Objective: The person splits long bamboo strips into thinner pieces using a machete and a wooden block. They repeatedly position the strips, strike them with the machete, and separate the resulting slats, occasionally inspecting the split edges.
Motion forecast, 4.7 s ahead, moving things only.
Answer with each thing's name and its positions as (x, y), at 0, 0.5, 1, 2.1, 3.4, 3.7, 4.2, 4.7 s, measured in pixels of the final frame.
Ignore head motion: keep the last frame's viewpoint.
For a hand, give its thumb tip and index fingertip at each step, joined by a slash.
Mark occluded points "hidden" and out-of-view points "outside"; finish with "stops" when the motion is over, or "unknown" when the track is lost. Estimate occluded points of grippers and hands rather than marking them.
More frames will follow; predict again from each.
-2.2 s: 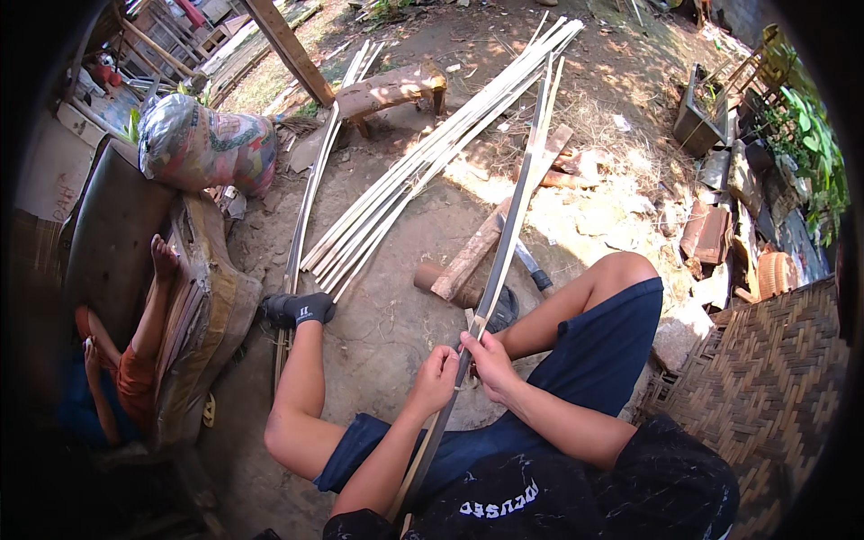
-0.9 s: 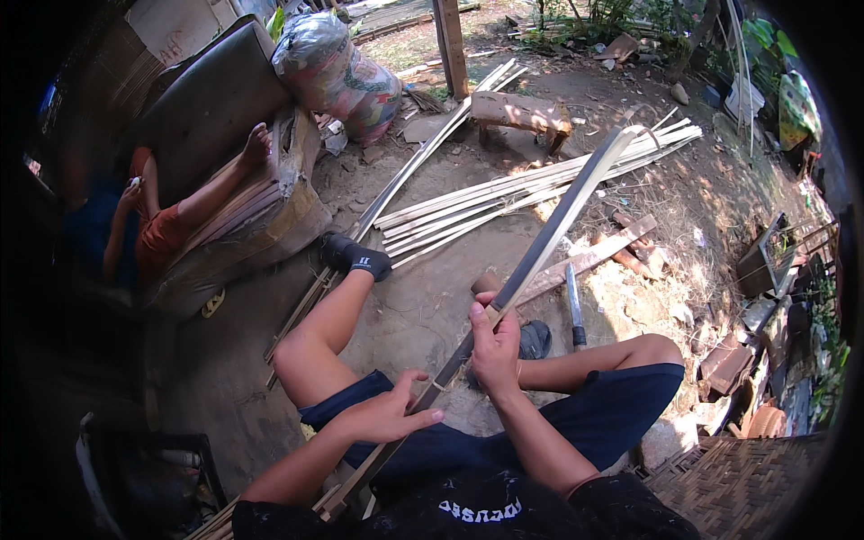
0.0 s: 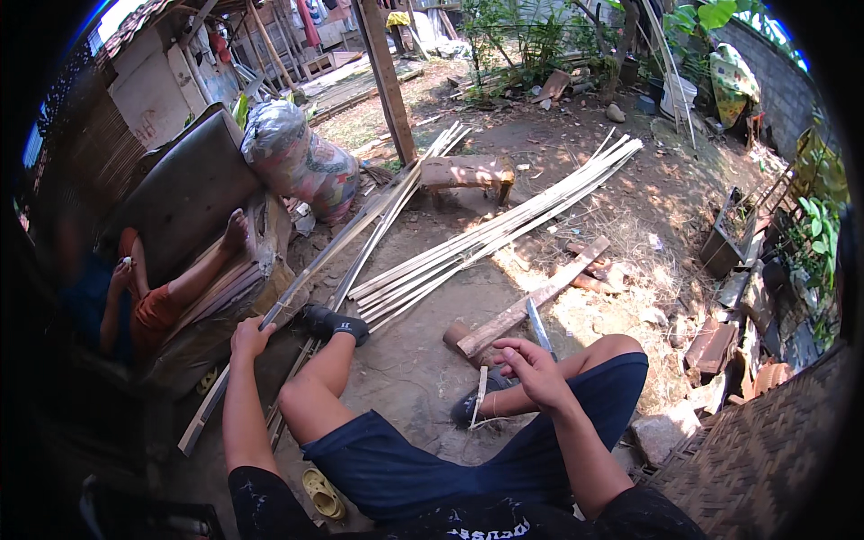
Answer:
tied bundle of dark bamboo strips: (324, 256) (409, 204) stops
left hand: (273, 325)/(265, 320) (291, 334)/(260, 312) (334, 316)/(359, 324) (314, 412)/(341, 414) (350, 362)/(401, 345) (342, 355)/(372, 336) (351, 369)/(375, 342) (383, 330)/(388, 320)
right hand: (505, 350)/(494, 346) (638, 322)/(634, 314) (591, 324)/(600, 315) (606, 324)/(569, 344) (540, 344)/(514, 353) (541, 342)/(515, 350) (573, 377)/(538, 364) (547, 369)/(559, 351)

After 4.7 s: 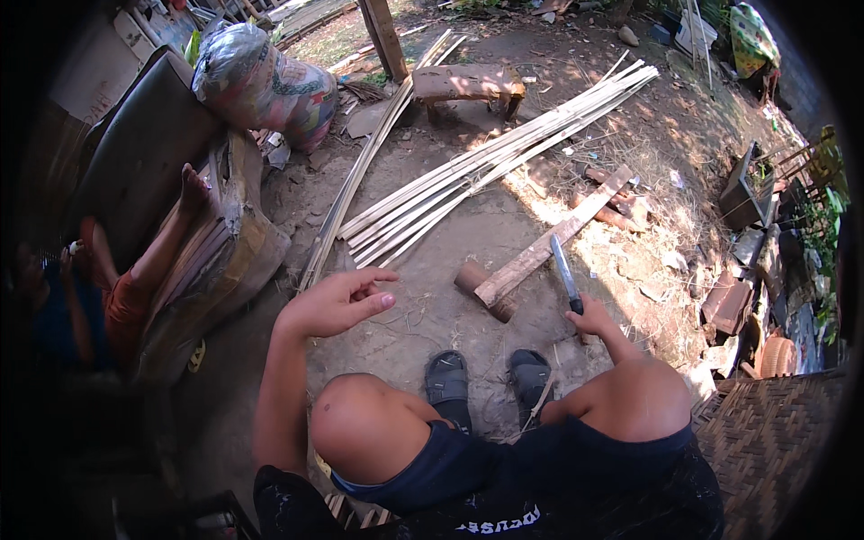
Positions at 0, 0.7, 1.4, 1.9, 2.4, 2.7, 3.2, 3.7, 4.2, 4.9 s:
machete: (567, 279) (563, 286) (565, 283) (562, 282) (561, 282) (558, 281) (561, 280) (568, 266) (507, 271) (506, 260)
pile of pale bamboo strips: (493, 158) (493, 158) (508, 145) (508, 147) (478, 160) stops
thin bamboo strip: hidden hidden hidden hidden hidden (500, 42) (589, 141) (535, 203) (530, 202) (537, 198)
thin bamboo strip: hidden hidden hidden hidden hidden (532, 13) (577, 144) (529, 207) stops
thin bamboo strip: hidden hidden hidden hidden hidden (535, 3) (578, 144) (530, 207) stops
left hand: (391, 304)/(394, 283) (387, 238)/(373, 230) (420, 214)/(409, 212) (410, 248)/(389, 243) (195, 137)/(224, 144) (328, 179)/(325, 198) (423, 264)/(415, 274) (422, 283)/(418, 300) (418, 285)/(408, 297) (425, 267)/(415, 279)
right hand: (568, 314)/(579, 294) (567, 327)/(579, 303) (570, 325)/(584, 303) (564, 322)/(578, 301) (563, 321)/(575, 302) (560, 321)/(573, 301) (562, 320)/(576, 300) (561, 305)/(570, 289) (541, 304)/(543, 286) (549, 267)/(556, 254)

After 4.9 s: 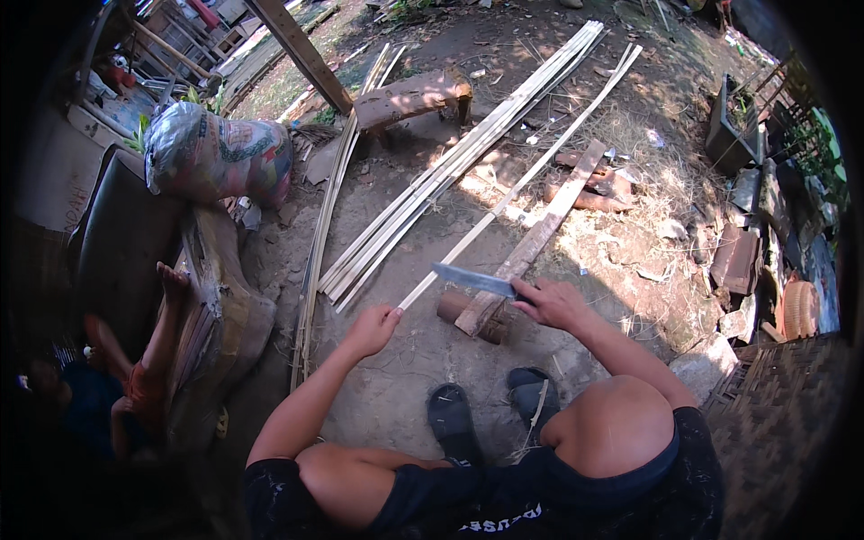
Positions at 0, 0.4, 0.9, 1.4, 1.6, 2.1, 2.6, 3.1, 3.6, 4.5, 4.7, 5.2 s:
machete: (481, 282) (587, 216) (532, 304) (504, 317) (473, 367) (486, 322) (491, 308) (458, 363) (473, 321) (442, 400) (516, 317) (489, 332)
thin bamboo strip: (502, 205) (520, 193) (492, 198) (492, 154) (519, 202) (553, 222) (550, 226) (550, 226) (549, 228) (549, 225) (549, 216) (551, 218)
thin bamboo strip: (502, 205) (518, 194) (494, 211) stops
thin bamboo strip: (502, 205) (518, 194) (499, 215) stops
left hand: (401, 306)/(395, 319) (401, 307)/(395, 317) (389, 312)/(383, 309) (416, 243)/(415, 250) (464, 264)/(464, 273) (540, 246)/(529, 244) (543, 242)/(538, 243) (544, 240)/(538, 242) (540, 239)/(536, 239) (540, 244)/(540, 245) (510, 261)/(510, 257) (453, 345)/(456, 359)
right hand: (529, 278)/(535, 261) (571, 250)/(577, 241) (535, 313)/(536, 308) (519, 354)/(527, 334) (509, 382)/(507, 362) (522, 365)/(518, 364) (529, 339)/(527, 341) (511, 374)/(511, 379) (512, 364)/(512, 368) (502, 394)/(503, 395) (521, 348)/(522, 349) (531, 346)/(531, 325)

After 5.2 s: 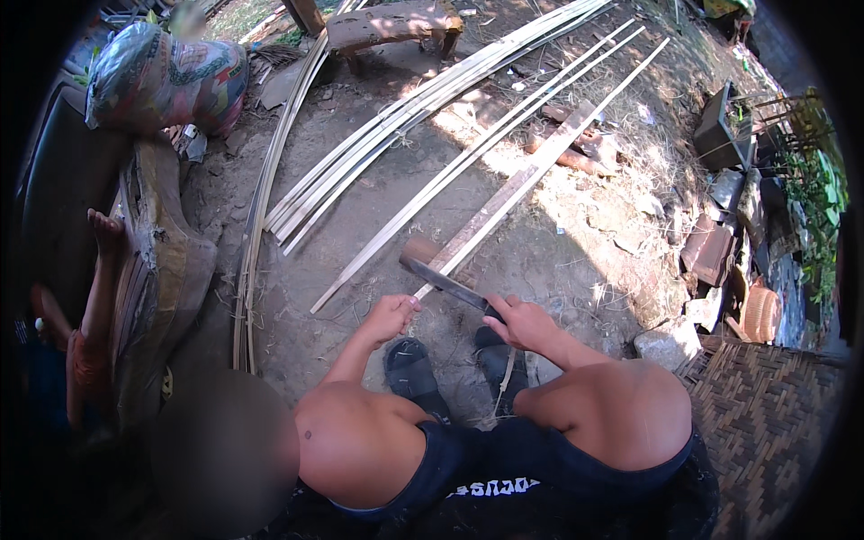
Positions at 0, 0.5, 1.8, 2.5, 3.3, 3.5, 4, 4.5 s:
machete: (456, 289) (511, 236) (519, 229) (450, 295) (530, 230) (466, 284) (508, 237) (452, 294)
thin bamboo strip: (537, 173) (511, 204) (497, 216) (481, 227) (461, 247) (461, 250) (439, 266) (438, 271)
left hand: (415, 301)/(416, 315) (362, 329)/(363, 348) (358, 345)/(356, 356) (352, 351)/(353, 372) (369, 329)/(368, 344) (378, 318)/(377, 337) (356, 344)/(353, 362) (387, 323)/(379, 327)
right hand: (502, 308)/(504, 285) (526, 268)/(532, 253) (526, 265)/(531, 252) (500, 296)/(504, 279) (530, 267)/(535, 252) (505, 295)/(507, 278) (526, 264)/(529, 251) (495, 307)/(497, 290)

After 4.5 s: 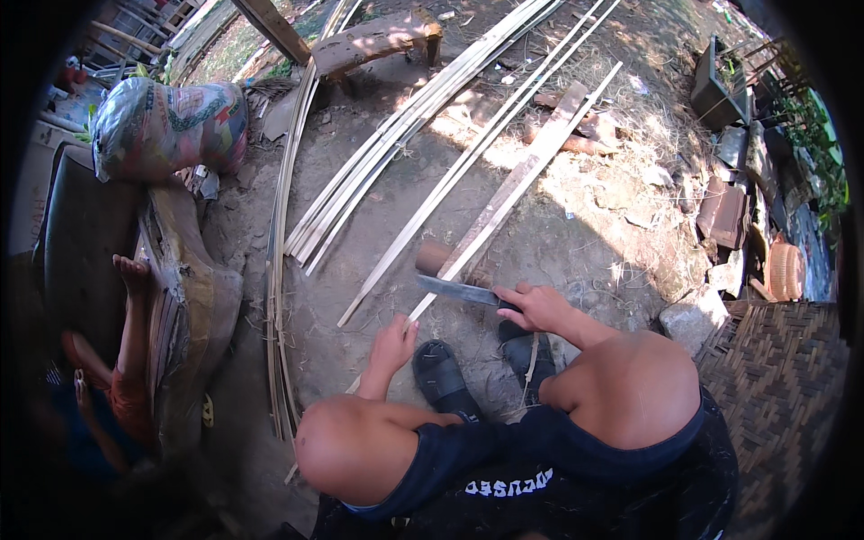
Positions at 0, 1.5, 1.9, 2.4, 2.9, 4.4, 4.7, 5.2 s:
machete: (467, 293) (494, 243) (527, 221) (503, 234) (506, 229) (507, 231) (489, 259) (507, 231)
thin bamboo strip: (452, 273) (441, 282) (427, 298) (424, 301) (416, 301) (408, 316) (414, 315) (405, 331)
left hand: (409, 329)/(403, 334) (404, 327)/(406, 344) (388, 343)/(390, 360) (395, 339)/(392, 343) (408, 313)/(408, 328) (399, 330)/(401, 345) (408, 325)/(411, 338) (394, 345)/(395, 360)
right hand: (510, 300)/(511, 283) (523, 276)/(524, 258) (533, 265)/(538, 247) (525, 266)/(529, 249) (532, 261)/(536, 245) (526, 269)/(527, 254) (527, 279)/(526, 262) (536, 253)/(538, 237)

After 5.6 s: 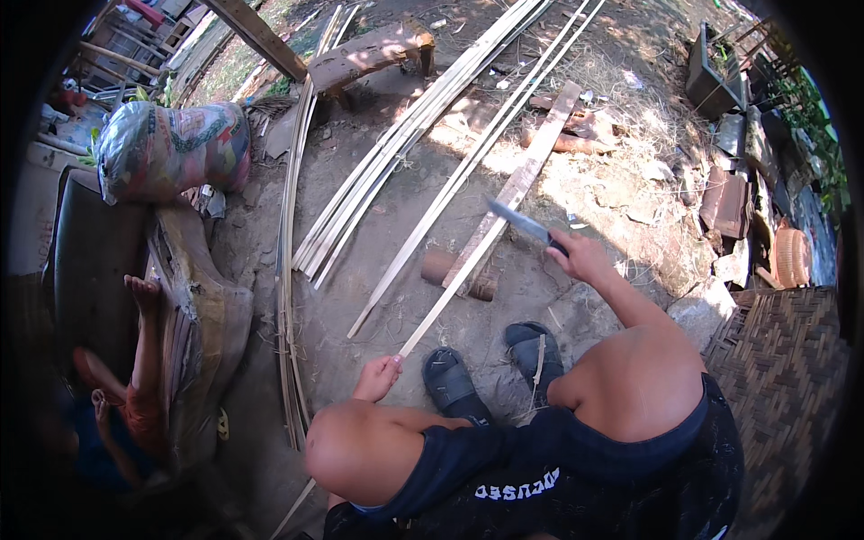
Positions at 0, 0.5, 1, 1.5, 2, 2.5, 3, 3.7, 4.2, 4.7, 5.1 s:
machete: (529, 227) (574, 187) (503, 266) (542, 208) (549, 218) (554, 221) (553, 222) (554, 222) (514, 268) (522, 232) (525, 233)
thin bamboo strip: (409, 346) (417, 339) (411, 346) (396, 352) (300, 334) (322, 348) (316, 448) stops
thin bamboo strip: (464, 166) (464, 166) (464, 166) (464, 166) (464, 166) (464, 166) (464, 166) (470, 96) (533, 171) (531, 176) (522, 188)
left hand: (399, 357)/(401, 372) (412, 343)/(418, 361) (398, 352)/(402, 375) (388, 353)/(399, 371) (341, 296)/(331, 291) (352, 328)/(344, 322) (345, 347)/(334, 335) (374, 280)/(373, 282) (438, 307)/(436, 312) (435, 311)/(438, 320) (404, 344)/(406, 360)
right hand: (556, 244)/(559, 230) (584, 217)/(588, 207) (543, 271)/(543, 255) (563, 233)/(568, 223) (564, 246)/(567, 232) (565, 245)/(567, 233) (564, 248)/(567, 235) (550, 257)/(559, 243) (522, 302)/(523, 293) (536, 279)/(540, 258) (541, 267)/(545, 251)

